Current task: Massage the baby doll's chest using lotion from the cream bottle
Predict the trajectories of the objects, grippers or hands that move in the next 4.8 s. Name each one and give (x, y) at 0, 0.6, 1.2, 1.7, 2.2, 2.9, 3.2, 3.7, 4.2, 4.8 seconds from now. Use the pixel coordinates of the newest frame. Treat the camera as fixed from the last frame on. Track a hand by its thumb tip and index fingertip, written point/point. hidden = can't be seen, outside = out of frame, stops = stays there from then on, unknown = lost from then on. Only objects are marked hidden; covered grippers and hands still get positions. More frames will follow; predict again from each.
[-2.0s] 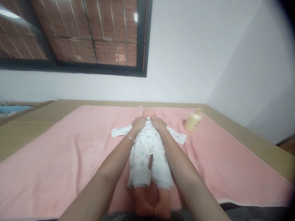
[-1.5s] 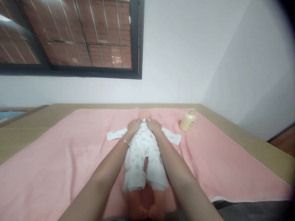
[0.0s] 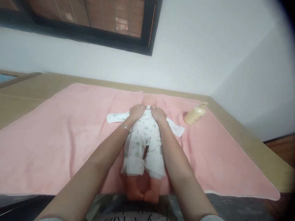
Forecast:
left hand: (145, 106)/(144, 109) (145, 106)/(144, 110) (147, 106)/(144, 109) (149, 105)/(146, 109) (146, 106)/(144, 109) (137, 107)/(139, 108) (135, 108)/(136, 111) (134, 109)/(136, 111) (135, 107)/(135, 109) (178, 87)/(183, 93)

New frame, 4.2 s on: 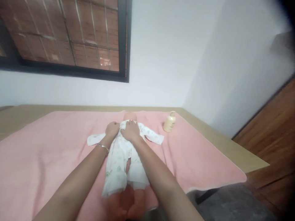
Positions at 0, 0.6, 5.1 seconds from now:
left hand: (118, 125)/(119, 127) (150, 104)/(155, 107) (120, 116)/(120, 105)
right hand: (122, 129)/(127, 122) (156, 120)/(151, 120) (147, 105)/(141, 88)

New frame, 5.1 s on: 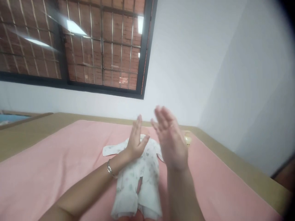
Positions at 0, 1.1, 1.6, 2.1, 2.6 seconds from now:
left hand: (139, 130)/(140, 120) (141, 178)/(148, 180) (144, 178)/(149, 178) (146, 177)/(148, 179) (142, 164)/(144, 165)
right hand: (168, 124)/(162, 109) (134, 145)/(133, 140) (133, 149)/(131, 142) (137, 152)/(134, 145) (140, 143)/(139, 139)

